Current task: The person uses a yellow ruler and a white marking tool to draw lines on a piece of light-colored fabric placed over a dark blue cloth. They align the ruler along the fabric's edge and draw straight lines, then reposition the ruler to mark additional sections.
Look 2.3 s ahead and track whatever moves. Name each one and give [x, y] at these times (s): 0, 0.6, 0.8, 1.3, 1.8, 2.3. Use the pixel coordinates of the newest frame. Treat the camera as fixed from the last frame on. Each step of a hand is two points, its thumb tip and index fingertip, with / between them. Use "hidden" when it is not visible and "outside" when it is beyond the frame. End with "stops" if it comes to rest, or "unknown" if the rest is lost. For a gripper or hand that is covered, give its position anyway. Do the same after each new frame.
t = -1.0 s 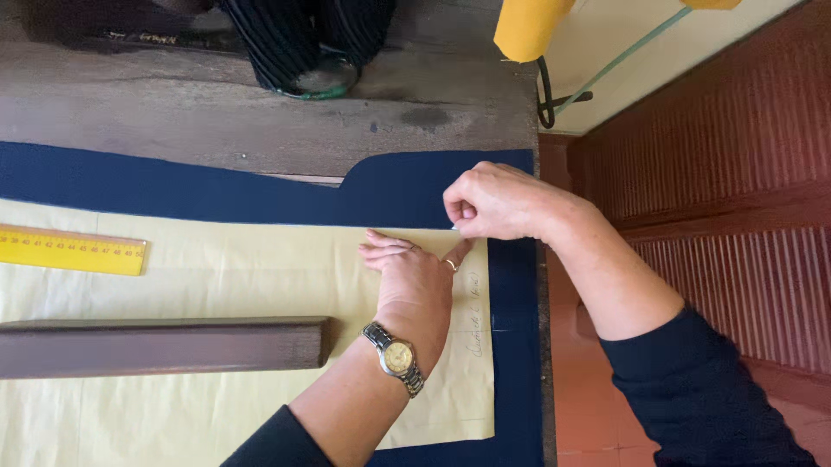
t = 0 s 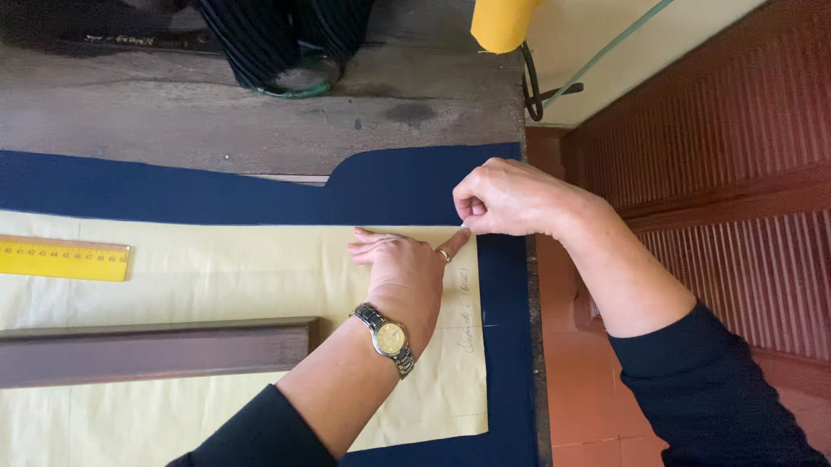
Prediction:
small white tailor's chalk: [465, 224] [472, 222] [465, 224] [481, 224] [447, 223] [487, 225]
left hand: [415, 261]/[458, 234] [412, 265]/[455, 242] [422, 259]/[436, 252] [415, 262]/[457, 236] [424, 260]/[429, 253] [419, 257]/[460, 238]
right hand: [475, 224]/[476, 227] [484, 221]/[486, 225] [473, 222]/[475, 225] [493, 220]/[494, 225] [458, 220]/[458, 225] [496, 221]/[496, 229]

